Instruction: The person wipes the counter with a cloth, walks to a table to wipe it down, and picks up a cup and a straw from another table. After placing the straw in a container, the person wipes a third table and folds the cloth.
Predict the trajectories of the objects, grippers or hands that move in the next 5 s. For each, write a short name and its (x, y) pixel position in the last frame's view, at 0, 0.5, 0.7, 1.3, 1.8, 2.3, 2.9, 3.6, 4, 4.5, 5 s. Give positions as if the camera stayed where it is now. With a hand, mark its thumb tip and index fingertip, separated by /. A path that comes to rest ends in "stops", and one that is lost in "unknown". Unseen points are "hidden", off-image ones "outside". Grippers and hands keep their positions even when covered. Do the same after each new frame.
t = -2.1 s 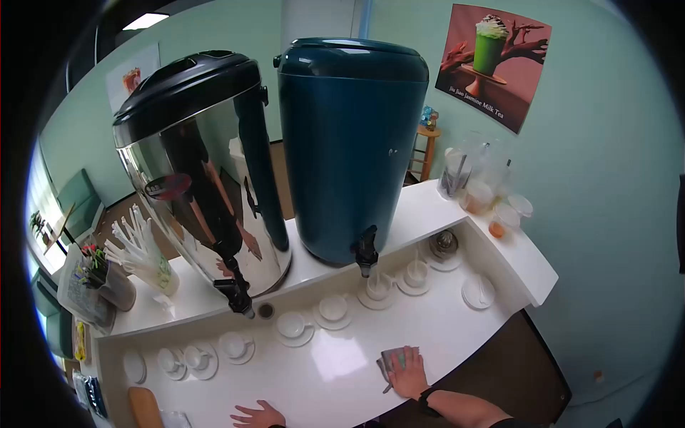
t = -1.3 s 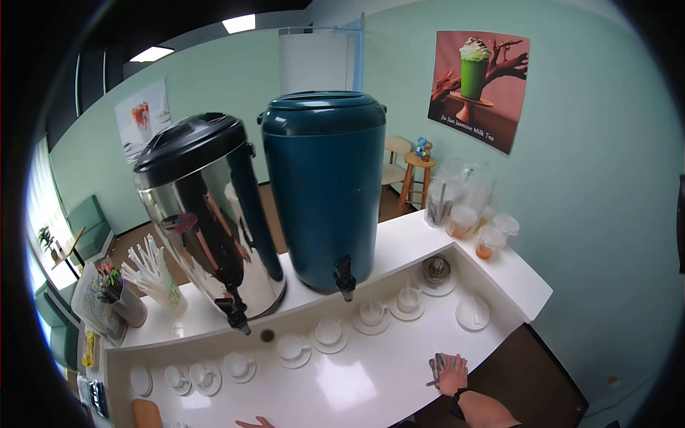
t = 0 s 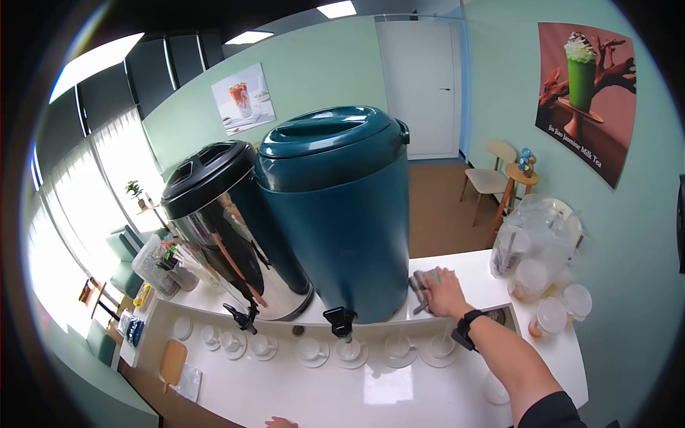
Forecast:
gray cleaning cloth: (426, 287) (451, 275) (427, 294) (436, 412) (431, 388) (485, 421) (479, 424) (337, 410) (271, 404) (228, 387) (203, 389)
left hand: (295, 424)/(276, 418) (298, 425)/(286, 423) (296, 424)/(287, 422) (296, 424)/(281, 418) (294, 422)/(281, 417) (293, 422)/(282, 418) (298, 423)/(282, 418) outside outside outside outside
right hand: (427, 293)/(428, 273) (451, 280)/(459, 261) (430, 300)/(432, 280) (442, 419)/(439, 406) (431, 396)/(428, 383) outside/(486, 416) outside/(482, 416) (338, 415)/(340, 397) (271, 411)/(268, 393) (228, 395)/(224, 380) (202, 395)/(200, 381)

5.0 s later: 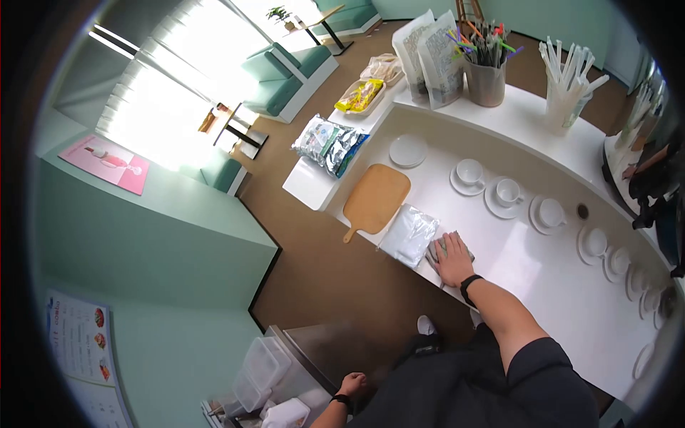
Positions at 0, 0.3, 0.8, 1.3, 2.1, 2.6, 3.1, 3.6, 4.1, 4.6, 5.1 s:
gray cleaning cloth: (441, 254) (480, 279) (546, 335) (500, 270) (579, 314) (550, 280) (469, 268) (595, 317) (534, 261) (469, 258) (577, 339)
left hand: (364, 373)/(366, 372) (358, 354)/(359, 354) (362, 322)/(364, 322) (357, 325)/(360, 325) (446, 284)/(448, 286) (472, 280)/(473, 284) (437, 285)/(438, 290) (477, 262)/(476, 269) (431, 265)/(431, 272) (430, 268)/(428, 275) (488, 283)/(486, 289)
right hand: (436, 263)/(438, 241) (475, 291)/(485, 268) (543, 338)/(563, 331) (495, 274)/(515, 255) (575, 320)/(591, 311) (543, 285)/(560, 271) (470, 278)/(471, 260) (590, 322)/(605, 316) (528, 271)/(540, 251) (469, 265)/(469, 249) (572, 343)/(588, 337)

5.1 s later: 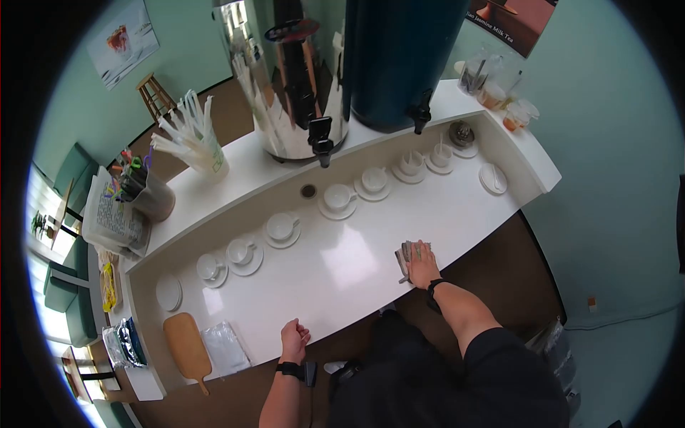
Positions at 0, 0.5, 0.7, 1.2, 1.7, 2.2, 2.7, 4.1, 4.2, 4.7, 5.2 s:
gray cleaning cloth: (409, 257) (462, 194) (462, 186) (370, 246) (327, 305) outside outside (120, 412) (111, 403) (85, 351) (76, 305)
left hand: (295, 319)/(298, 325) (356, 269)/(358, 271) (366, 260)/(368, 263) (345, 293)/(348, 293) (307, 386)/(311, 382) outside outside outside outside (104, 387)/(104, 386) (80, 331)/(80, 331)
right hand: (409, 264)/(415, 244) (464, 198)/(469, 186) (463, 190)/(469, 178) (375, 249)/(366, 236) (334, 306)/(317, 292) outside outside (113, 405)/(116, 409) (105, 396)/(107, 398) (85, 351)/(83, 348) (74, 297)/(74, 300)

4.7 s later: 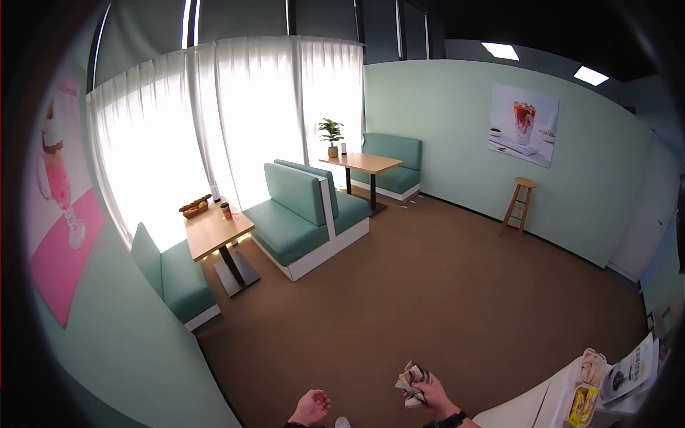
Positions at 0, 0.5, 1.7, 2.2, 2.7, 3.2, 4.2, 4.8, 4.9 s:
gray cleaning cloth: (413, 384) (444, 321) (424, 199) hidden hidden hidden (375, 164) stops
left hand: (317, 391)/(321, 394) (353, 302)/(355, 304) (424, 193)/(427, 196) (434, 175)/(434, 177) (419, 166)/(418, 168) (398, 158)/(398, 159) (360, 161)/(356, 162) stops
right hand: (412, 384)/(410, 374) (451, 312)/(444, 311) (424, 199)/(423, 193) (438, 180)/(436, 180) (422, 170)/(419, 171) (407, 155)/(405, 156) (372, 164)/(375, 164) stops

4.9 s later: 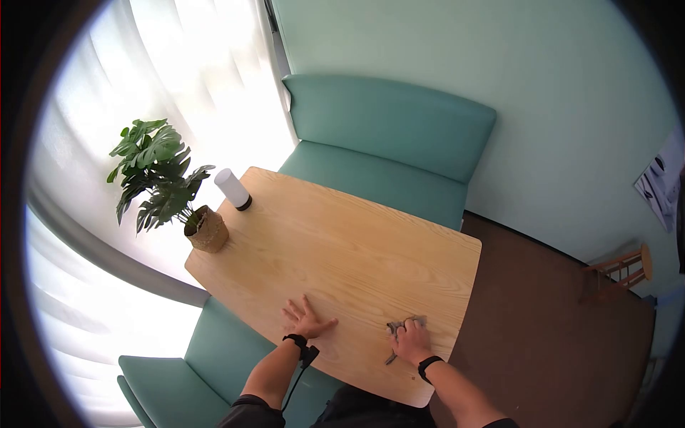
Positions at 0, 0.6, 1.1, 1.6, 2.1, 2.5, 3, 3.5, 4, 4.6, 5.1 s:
gray cleaning cloth: (401, 331) (377, 341) (364, 347) (437, 349) (436, 346) (427, 287) (296, 242) (476, 253) (344, 261) (454, 292) (367, 302)
left hand: (337, 324)/(303, 301) (329, 336)/(319, 303) (324, 324)/(320, 298) (323, 327)/(319, 303) (307, 288)/(312, 280) (290, 267)/(292, 266) (291, 267)/(286, 274) (292, 270)/(282, 277) (293, 267)/(284, 274) (292, 269)/(285, 276) (293, 266)/(288, 271)
right hand: (391, 338)/(401, 335) (367, 340)/(379, 339) (358, 349)/(374, 339) (432, 352)/(449, 343) (429, 348)/(449, 342) (418, 287)/(440, 281) (291, 250)/(298, 234) (470, 254)/(483, 248) (337, 268)/(347, 249) (446, 292)/(464, 282) (360, 309)/(374, 289)

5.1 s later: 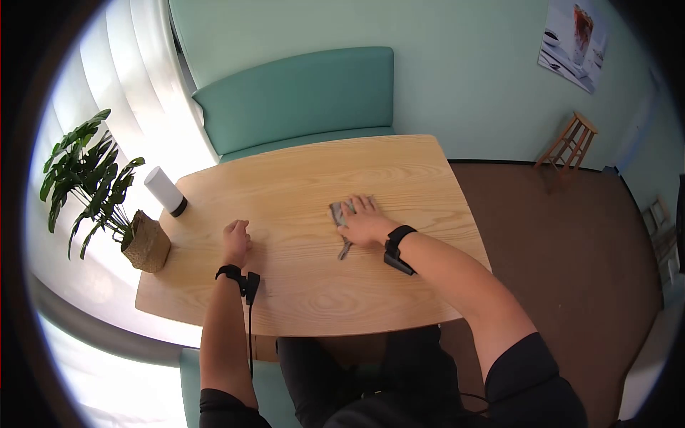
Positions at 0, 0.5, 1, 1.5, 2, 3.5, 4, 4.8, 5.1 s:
gray cleaning cloth: (345, 218) (375, 208) (415, 164) (307, 162) (185, 248) hidden (387, 202) (279, 258) (243, 310)
left hand: (245, 221)/(242, 228) (246, 222)/(240, 230) (195, 253)/(190, 260) (182, 262)/(179, 270) (180, 263)/(178, 271) (193, 258)/(195, 264) (286, 231)/(284, 240) (265, 256)/(263, 250) (270, 279)/(260, 274)
right hand: (341, 227)/(346, 202) (371, 213)/(373, 191) (409, 166)/(422, 154) (300, 167)/(311, 152) (188, 256)/(186, 238) unknown

